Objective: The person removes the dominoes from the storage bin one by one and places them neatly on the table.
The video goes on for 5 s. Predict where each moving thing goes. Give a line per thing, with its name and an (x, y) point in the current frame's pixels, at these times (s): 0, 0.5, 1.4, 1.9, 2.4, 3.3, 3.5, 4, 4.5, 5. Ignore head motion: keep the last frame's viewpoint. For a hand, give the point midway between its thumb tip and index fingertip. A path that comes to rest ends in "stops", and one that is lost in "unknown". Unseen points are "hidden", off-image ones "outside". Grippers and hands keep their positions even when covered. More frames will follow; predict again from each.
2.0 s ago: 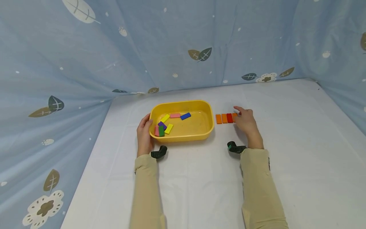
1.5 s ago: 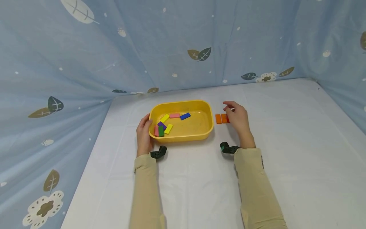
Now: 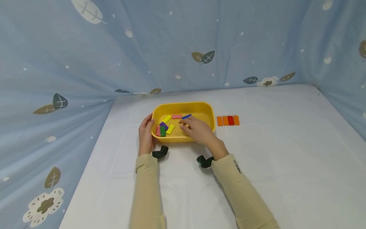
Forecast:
yellow domino: (170, 129) (170, 129) hidden hidden hidden (165, 137) (168, 136) (171, 126) (174, 119) (188, 117)
right hand: (179, 125) (168, 127) (163, 134) (165, 132) (166, 134) (165, 136) (166, 135) (168, 125) (172, 119) (186, 116)

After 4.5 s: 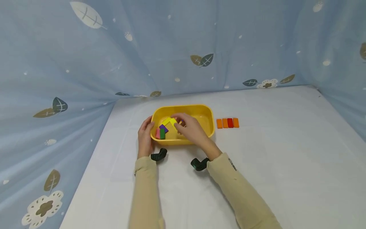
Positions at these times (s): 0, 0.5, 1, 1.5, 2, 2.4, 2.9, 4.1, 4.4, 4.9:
yellow domino: (173, 122) (188, 120) (201, 115) (216, 111) (226, 111) (233, 111) (240, 115) (242, 119) stops
right hand: (171, 122) (185, 119) (199, 112) (216, 108) (226, 106) (233, 107) (242, 113) (245, 117) (244, 120) (241, 122)

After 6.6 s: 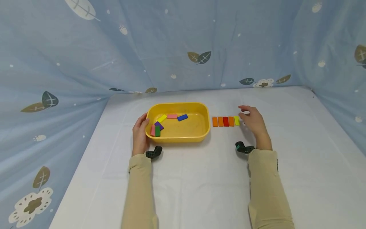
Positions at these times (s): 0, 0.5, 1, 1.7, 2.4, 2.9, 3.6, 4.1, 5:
green domino: (157, 131) (157, 131) (157, 131) (157, 131) (157, 131) (157, 130) (157, 130) (159, 128) (177, 121)
right hand: (240, 109) (226, 105) (208, 107) (180, 125) (158, 129) (153, 130) (150, 137) (152, 130) (172, 122)

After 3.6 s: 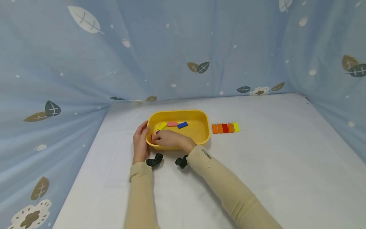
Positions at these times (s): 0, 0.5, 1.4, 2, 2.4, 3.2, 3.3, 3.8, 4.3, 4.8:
green domino: (158, 138) (160, 135) (179, 128) (192, 126) (206, 119) (232, 117) (235, 117) (242, 122) (243, 126) (242, 126)
right hand: (151, 144) (153, 138) (173, 129) (188, 126) (203, 117) (232, 113) (235, 113) (242, 118) (243, 122) (245, 126)

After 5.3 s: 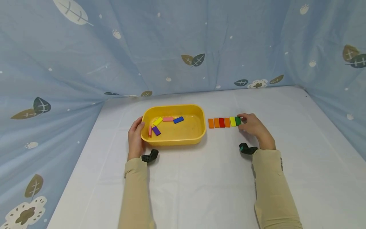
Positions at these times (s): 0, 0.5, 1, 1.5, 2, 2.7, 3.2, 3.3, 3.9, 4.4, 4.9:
purple domino: (156, 131) (156, 131) (156, 131) (156, 131) (156, 131) (156, 131) (156, 131) (156, 131) (155, 130) (156, 130) (152, 137)
right hand: (239, 122) (240, 121) (239, 112) (229, 106) (220, 107) (200, 112) (176, 129) (172, 135) (152, 137) (152, 133) (151, 140)

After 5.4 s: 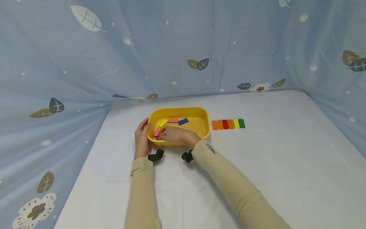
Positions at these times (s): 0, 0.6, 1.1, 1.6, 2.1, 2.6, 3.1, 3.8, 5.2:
purple domino: (158, 138) hidden hidden (157, 139) (170, 125) (200, 115) (231, 105) (250, 113) (249, 122)
right hand: (157, 138) (158, 140) (157, 140) (154, 141) (164, 127) (196, 116) (230, 105) (251, 109) (252, 119)

